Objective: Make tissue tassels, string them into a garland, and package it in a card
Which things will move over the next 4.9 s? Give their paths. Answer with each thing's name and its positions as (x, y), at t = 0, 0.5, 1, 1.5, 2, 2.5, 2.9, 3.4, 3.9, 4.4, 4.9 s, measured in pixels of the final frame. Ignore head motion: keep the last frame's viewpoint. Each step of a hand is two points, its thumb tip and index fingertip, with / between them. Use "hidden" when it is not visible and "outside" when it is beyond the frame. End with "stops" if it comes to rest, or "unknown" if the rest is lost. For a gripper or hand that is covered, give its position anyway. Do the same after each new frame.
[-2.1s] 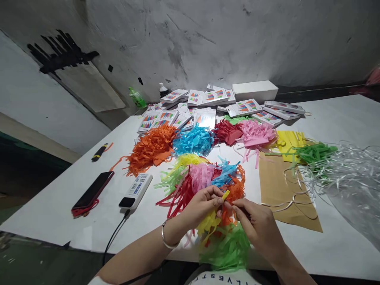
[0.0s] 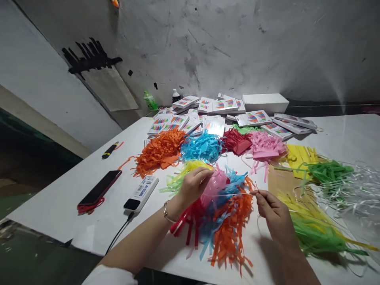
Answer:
pink tissue tassel: (214, 186) (216, 189) (229, 203) (231, 215) (232, 224) (231, 227) (236, 234) (233, 216) (236, 218) (234, 210) (244, 221)
white ribbon with needle: (235, 194) (233, 208) (234, 233) (247, 226) (244, 220) (240, 237) (242, 225) (257, 216) (241, 208) (252, 224) (260, 215)
left hand: (212, 178)/(215, 177) (206, 198)/(211, 200) (219, 213)/(224, 214) (236, 211)/(238, 212) (239, 219)/(239, 221) (239, 221)/(239, 226) (238, 231)/(238, 227) (216, 191)/(217, 196) (241, 209)/(239, 215) (223, 193)/(223, 197) (233, 205)/(232, 190)
right hand: (256, 196)/(250, 195) (263, 204)/(255, 198) (246, 198)/(240, 198) (250, 213)/(247, 206) (247, 220)/(245, 224) (246, 220)/(242, 212) (245, 219)/(240, 222) (275, 220)/(267, 222) (244, 221)/(240, 210) (267, 226)/(266, 232) (267, 210)/(262, 212)

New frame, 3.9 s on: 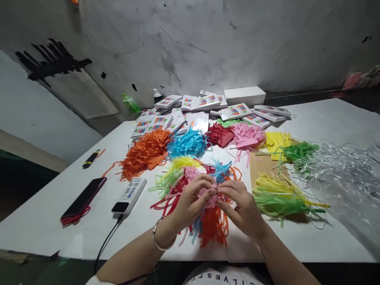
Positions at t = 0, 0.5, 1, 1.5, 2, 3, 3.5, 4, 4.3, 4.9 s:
yellow tissue tassel: (279, 187) (279, 187) (279, 187) (279, 187) (290, 179) (274, 179) (274, 179) (262, 179) (258, 174) (289, 168)
green tissue tassel: (282, 205) (282, 205) (282, 205) (282, 205) (286, 191) (269, 188) (269, 188) (263, 190) (259, 190) (284, 189)
pink tissue tassel: (211, 198) (211, 192) (221, 201) (243, 216) (305, 179) (290, 181) (290, 181) (254, 176) (246, 173) (275, 176)
white ribbon with needle: (216, 190) (227, 202) (235, 193) (225, 186) (224, 188) (236, 204) (240, 205) (224, 193) (221, 191) (188, 167)
left hand: (215, 190)/(215, 195) (200, 180)/(202, 184) (212, 190)/(211, 177) (203, 177)/(200, 184) (210, 191)/(213, 185) (197, 184)/(211, 182) (196, 186)/(215, 186) (198, 197)/(204, 189) (198, 196)/(205, 187) (128, 156)/(123, 152)
right hand: (220, 200)/(217, 192) (241, 201)/(240, 206) (240, 188)/(237, 191) (247, 200)/(243, 200) (248, 193)/(240, 183) (200, 211)/(196, 208) (205, 208)/(197, 209) (261, 180)/(263, 182) (253, 185)/(252, 173) (295, 183)/(288, 179)

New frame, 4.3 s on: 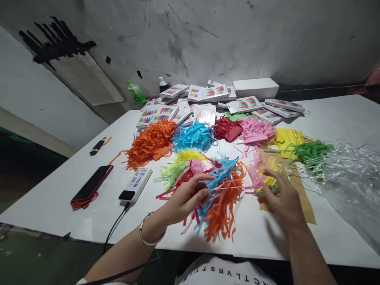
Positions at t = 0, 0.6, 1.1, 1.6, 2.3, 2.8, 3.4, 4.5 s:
yellow tissue tassel: (271, 172) (301, 167) (321, 176) stops
green tissue tassel: (270, 188) (292, 188) (305, 173) stops
pink tissue tassel: (257, 170) (285, 174) (300, 183) stops
red tissue tassel: (181, 182) (181, 182) (181, 182) (187, 198) (200, 203) (216, 217) (220, 218) (228, 221)
white ribbon with needle: (232, 188) (196, 159) (236, 182) (229, 185) (227, 186) (236, 189) (238, 190) (234, 189)
left hand: (207, 191)/(214, 181) (135, 144)/(129, 140) (233, 168)/(245, 170) (213, 173)/(215, 176) (205, 187)/(206, 188) (233, 194)/(225, 193) (233, 195)/(225, 194) (238, 204)/(233, 202)
right hand: (263, 182)/(263, 170) (306, 183)/(298, 178) (237, 193)/(229, 192) (248, 192)/(251, 196) (239, 196)/(237, 198) (243, 201)/(240, 208) (244, 201)/(241, 209) (239, 202)/(237, 194)

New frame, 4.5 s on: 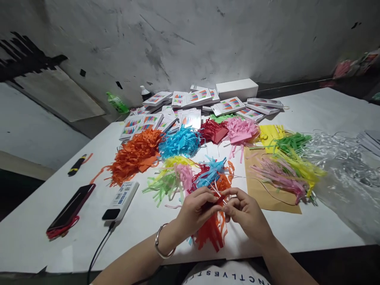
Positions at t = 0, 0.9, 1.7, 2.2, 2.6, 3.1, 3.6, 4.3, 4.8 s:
red tissue tassel: (210, 227) (209, 217) (271, 190) stops
blue tissue tassel: (210, 173) (210, 173) (210, 173) (196, 196) (180, 184) (157, 181) (127, 171) (218, 214) (216, 210)
blue tissue tassel: hidden hidden hidden (205, 175) (179, 171) (162, 174) stops
orange tissue tassel: (224, 182) (224, 182) (224, 182) (215, 189) (193, 175) (179, 182) (127, 186) (144, 192) (144, 192)
white ribbon with needle: (218, 193) (218, 195) (221, 198) (234, 183) (228, 187) (226, 188) (227, 189) (237, 187) (235, 187)
left hand: (222, 208)/(217, 206) (205, 190)/(206, 197) (220, 190)/(222, 188) (210, 177)/(212, 178) (185, 170)/(187, 171) (153, 166)/(157, 155) (174, 184)/(180, 168) (223, 194)/(225, 185) (220, 193)/(223, 189)
right hand: (222, 205)/(221, 197) (228, 206)/(225, 210) (226, 194)/(223, 198) (241, 184)/(240, 187) (235, 184)/(234, 188) (234, 186)/(233, 189) (230, 191)/(228, 194) (239, 198)/(235, 199) (234, 203)/(230, 205)

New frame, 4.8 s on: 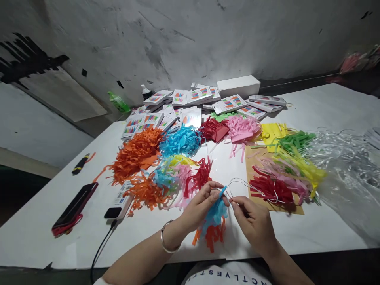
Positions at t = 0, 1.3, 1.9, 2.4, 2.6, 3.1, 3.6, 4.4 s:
blue tissue tassel: (216, 211) (217, 210) (216, 217) (219, 203) (258, 188) (257, 184) stops
red tissue tassel: (198, 177) (198, 177) (198, 177) (198, 177) (198, 177) (199, 180) (203, 184) (218, 193)
white ribbon with needle: (235, 187) (235, 188) (236, 186) (213, 187) (213, 179) (229, 185) (235, 179) (225, 190)
left hand: (220, 194)/(222, 189) (221, 197)/(222, 196) (223, 208)/(221, 183) (197, 181)/(199, 184) (185, 174)/(187, 178) (204, 171)/(205, 171) (197, 186)/(205, 184) (208, 193)/(218, 188)
right hand: (234, 204)/(229, 206) (233, 207)/(229, 212) (225, 204)/(224, 203) (246, 197)/(244, 200) (277, 179)/(275, 175) (229, 188)/(227, 193) (234, 182)/(233, 185) (222, 196)/(215, 196)

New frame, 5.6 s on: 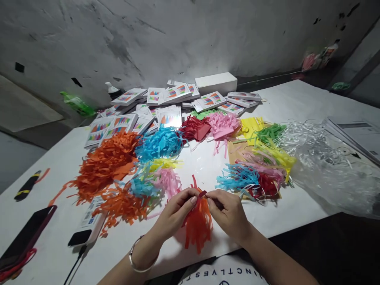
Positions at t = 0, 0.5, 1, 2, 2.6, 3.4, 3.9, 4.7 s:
orange tissue tassel: (198, 223) (198, 223) (194, 213) (194, 213) (195, 210) (196, 207) (198, 207) (243, 189)
red tissue tassel: (197, 206) (162, 194) (156, 198) stops
white ribbon with needle: (209, 198) (228, 184) (215, 192) (210, 197) (210, 196) (212, 200) (206, 204) (198, 179)
left hand: (198, 197)/(201, 200) (166, 181)/(165, 173) (201, 193)/(200, 194) (197, 204)/(201, 196) (198, 203)/(202, 196) (202, 211)/(209, 207) (205, 207)/(209, 205) (138, 175)/(139, 183)
right hand: (211, 200)/(203, 200) (229, 187)/(225, 188) (220, 194)/(216, 195) (218, 204)/(212, 206) (216, 201)/(211, 205) (214, 202)/(213, 208) (206, 208)/(203, 213) (248, 179)/(237, 170)

